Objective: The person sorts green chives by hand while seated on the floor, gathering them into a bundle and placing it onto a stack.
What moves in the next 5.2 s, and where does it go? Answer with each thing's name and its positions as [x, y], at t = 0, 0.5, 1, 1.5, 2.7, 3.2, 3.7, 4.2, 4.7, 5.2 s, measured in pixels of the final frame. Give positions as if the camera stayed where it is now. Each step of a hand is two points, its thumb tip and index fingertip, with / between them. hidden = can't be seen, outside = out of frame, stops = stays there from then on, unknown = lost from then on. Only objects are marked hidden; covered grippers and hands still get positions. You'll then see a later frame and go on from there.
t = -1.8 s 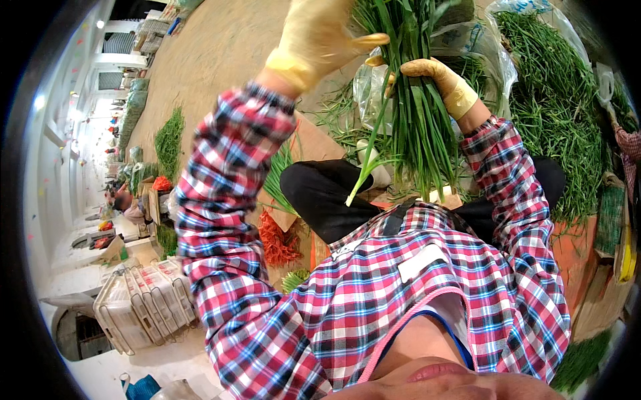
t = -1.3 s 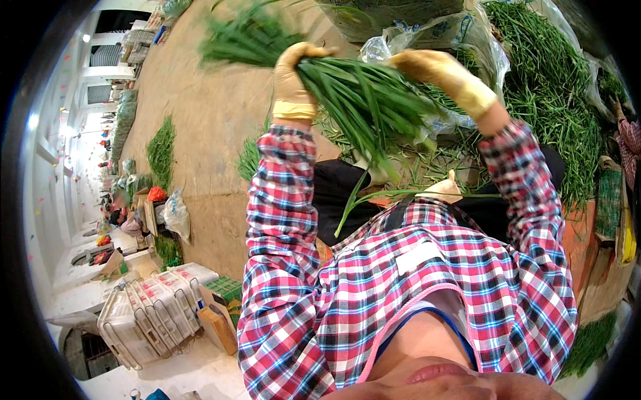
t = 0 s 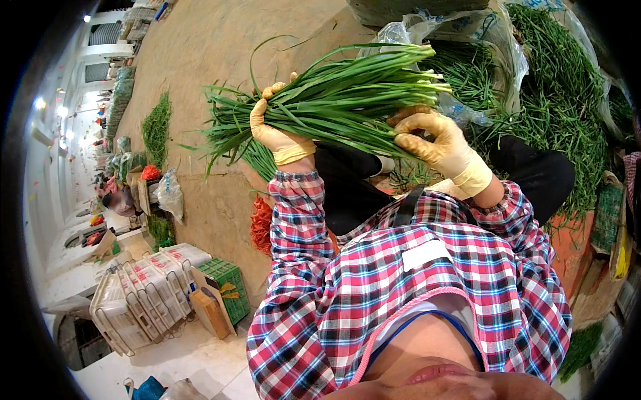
bundle of green chives: [320, 100] [309, 104] [326, 127] [334, 127] [338, 127] [391, 99] [248, 116] [292, 164] [297, 155] [304, 161]
red tying string: hidden hidden hidden hidden hidden [266, 143] [266, 143] [266, 143] [266, 143] [277, 154]
left hand: [261, 103]/[266, 95] [248, 113]/[254, 102] [267, 120]/[274, 113] [286, 116]/[291, 109] [298, 104]/[303, 99] [391, 34]/[396, 46] [287, 122]/[266, 111] [330, 187]/[303, 202] [343, 184]/[306, 196] [303, 201]/[311, 194]
right hand: [398, 142]/[397, 132] [455, 131]/[453, 129] [423, 217]/[436, 213] [556, 56]/[539, 59] [520, 124]/[521, 114] [420, 98]/[393, 107] [237, 105]/[238, 108] [329, 179]/[329, 164] [340, 183]/[340, 177] [346, 130]/[343, 129]

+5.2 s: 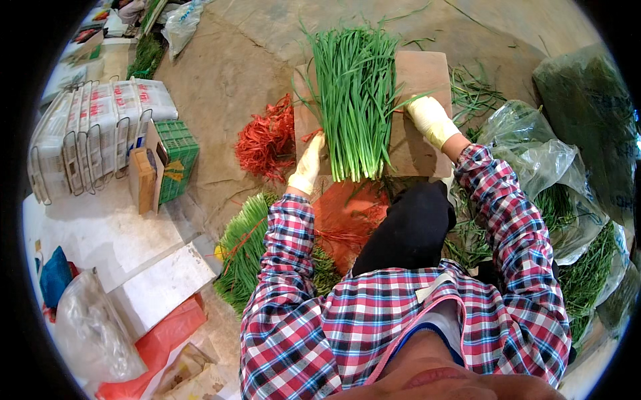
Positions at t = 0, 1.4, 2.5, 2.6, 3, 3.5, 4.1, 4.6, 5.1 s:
bundle of green chives: [356, 100] [356, 100] [349, 93] [357, 88] [360, 93] [432, 168] [386, 118] [365, 125] [344, 139]
red tying string: [399, 109] [324, 160] [318, 151] [353, 146] [352, 138] hidden hidden [350, 151] [310, 126]
left hand: [322, 133]/[328, 129] [350, 150]/[345, 142] [364, 142]/[316, 121] [373, 142]/[323, 118] [374, 144]/[351, 121] [420, 158]/[405, 125] [390, 132]/[372, 115] [388, 146]/[365, 133] [323, 197]/[359, 169]
right hand: [413, 109]/[409, 106] [352, 151]/[356, 143] [358, 151]/[356, 153] [405, 155]/[402, 159] [388, 116]/[385, 125] [440, 148]/[433, 139] [397, 127]/[393, 128] [420, 139]/[410, 108] [392, 131]/[367, 111]

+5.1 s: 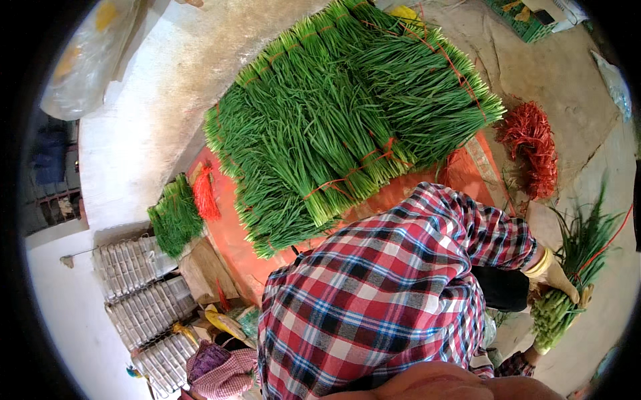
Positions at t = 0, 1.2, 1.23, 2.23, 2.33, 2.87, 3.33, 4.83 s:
bundle of green chives: [571, 275] [422, 113] [431, 114] [484, 135] [484, 135] [484, 135] hidden hidden
red tying string: [589, 262] [444, 100] [453, 103] [481, 130] [481, 130] [481, 130] hidden hidden
red tying string: hidden hidden hidden hidden hidden [550, 265] [539, 193] hidden
left hand: [575, 305]/[568, 311] [423, 117]/[393, 129] [425, 118]/[394, 130] [465, 187]/[462, 189] [434, 216]/[429, 213] [545, 281]/[545, 283] [539, 189]/[541, 193] [450, 315]/[448, 328]
right hand: [558, 298]/[574, 289] [521, 318]/[536, 302] [519, 320]/[534, 305] [467, 361]/[472, 356] [474, 360]/[479, 355] [524, 329]/[540, 323] [415, 360]/[423, 360] [361, 348]/[355, 351]

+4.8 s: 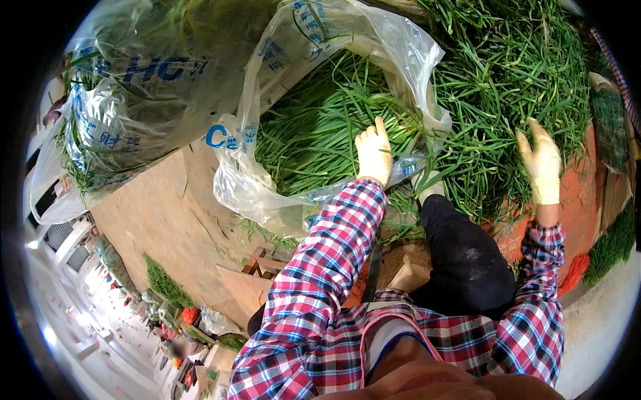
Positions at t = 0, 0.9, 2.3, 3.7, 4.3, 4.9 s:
open clear plastic bag with blue print: [330, 115] [353, 129] [372, 114] [346, 103] [324, 117] [340, 107]
left hand: [379, 143]/[376, 118] [375, 156]/[380, 129] [383, 119]/[372, 92] [335, 80]/[323, 67] [317, 95]/[304, 75] [349, 94]/[319, 59]
right hand: [521, 132]/[532, 119] [470, 100]/[475, 92] [409, 73]/[395, 56] [382, 6]/outside [382, 61]/[359, 50] [348, 75]/[345, 65]

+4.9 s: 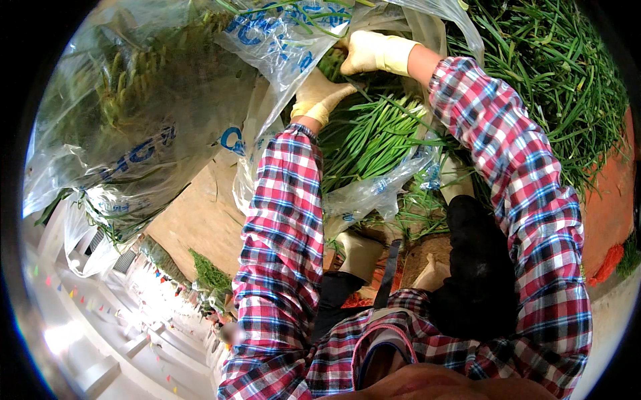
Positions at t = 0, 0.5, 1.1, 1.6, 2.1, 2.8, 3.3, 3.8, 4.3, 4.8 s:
bunch of green chives: [373, 135] [373, 135] [378, 134] [390, 146] [338, 191] [297, 323] [291, 278] [250, 261] [350, 200] [380, 180]
open clear plastic bag with blue print: [346, 105] [331, 117] [342, 129] stops
left hand: [353, 89]/[311, 55] [252, 102]/[230, 91] [416, 149]/[388, 103] [414, 152]/[398, 115] [363, 192]/[351, 164] [370, 214]/[350, 193] [312, 246]/[344, 208] [339, 221]/[328, 198] [388, 186]/[378, 171] [411, 176]/[405, 162]
right hand: [345, 71]/[341, 56] [381, 18]/outside [429, 99]/[419, 89] [431, 95]/[413, 110] [435, 143]/[372, 138] [307, 300]/[282, 294] [391, 240]/[384, 239] [356, 222]/[288, 171] [388, 196]/[371, 189] [416, 188]/[407, 174]

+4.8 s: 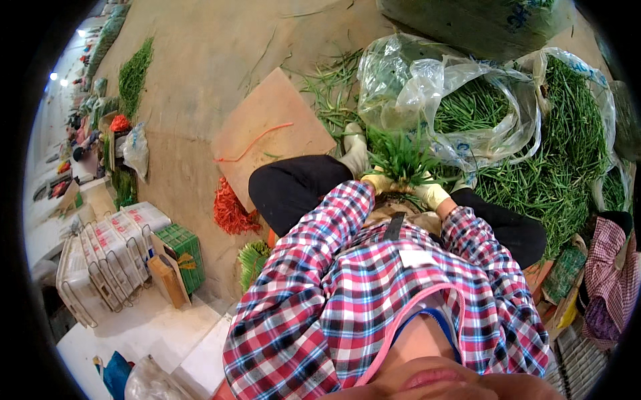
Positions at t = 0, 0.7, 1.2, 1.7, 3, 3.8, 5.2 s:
bunch of green chives: [401, 162] [488, 111] [419, 111] [395, 133] [410, 150] [421, 125] [417, 140]
left hand: [401, 187]/[402, 175] [472, 99]/[517, 113] [373, 173]/[388, 170] [361, 199]/[373, 187] [375, 190]/[393, 151] [369, 140]/[399, 94] [362, 123]/[406, 110]
right hand: [408, 194]/[407, 181] [513, 139]/[527, 110] [454, 141]/[466, 111] [470, 140]/[478, 124] [554, 142]/[554, 135] [536, 149]/[535, 149] [501, 145]/[500, 135]

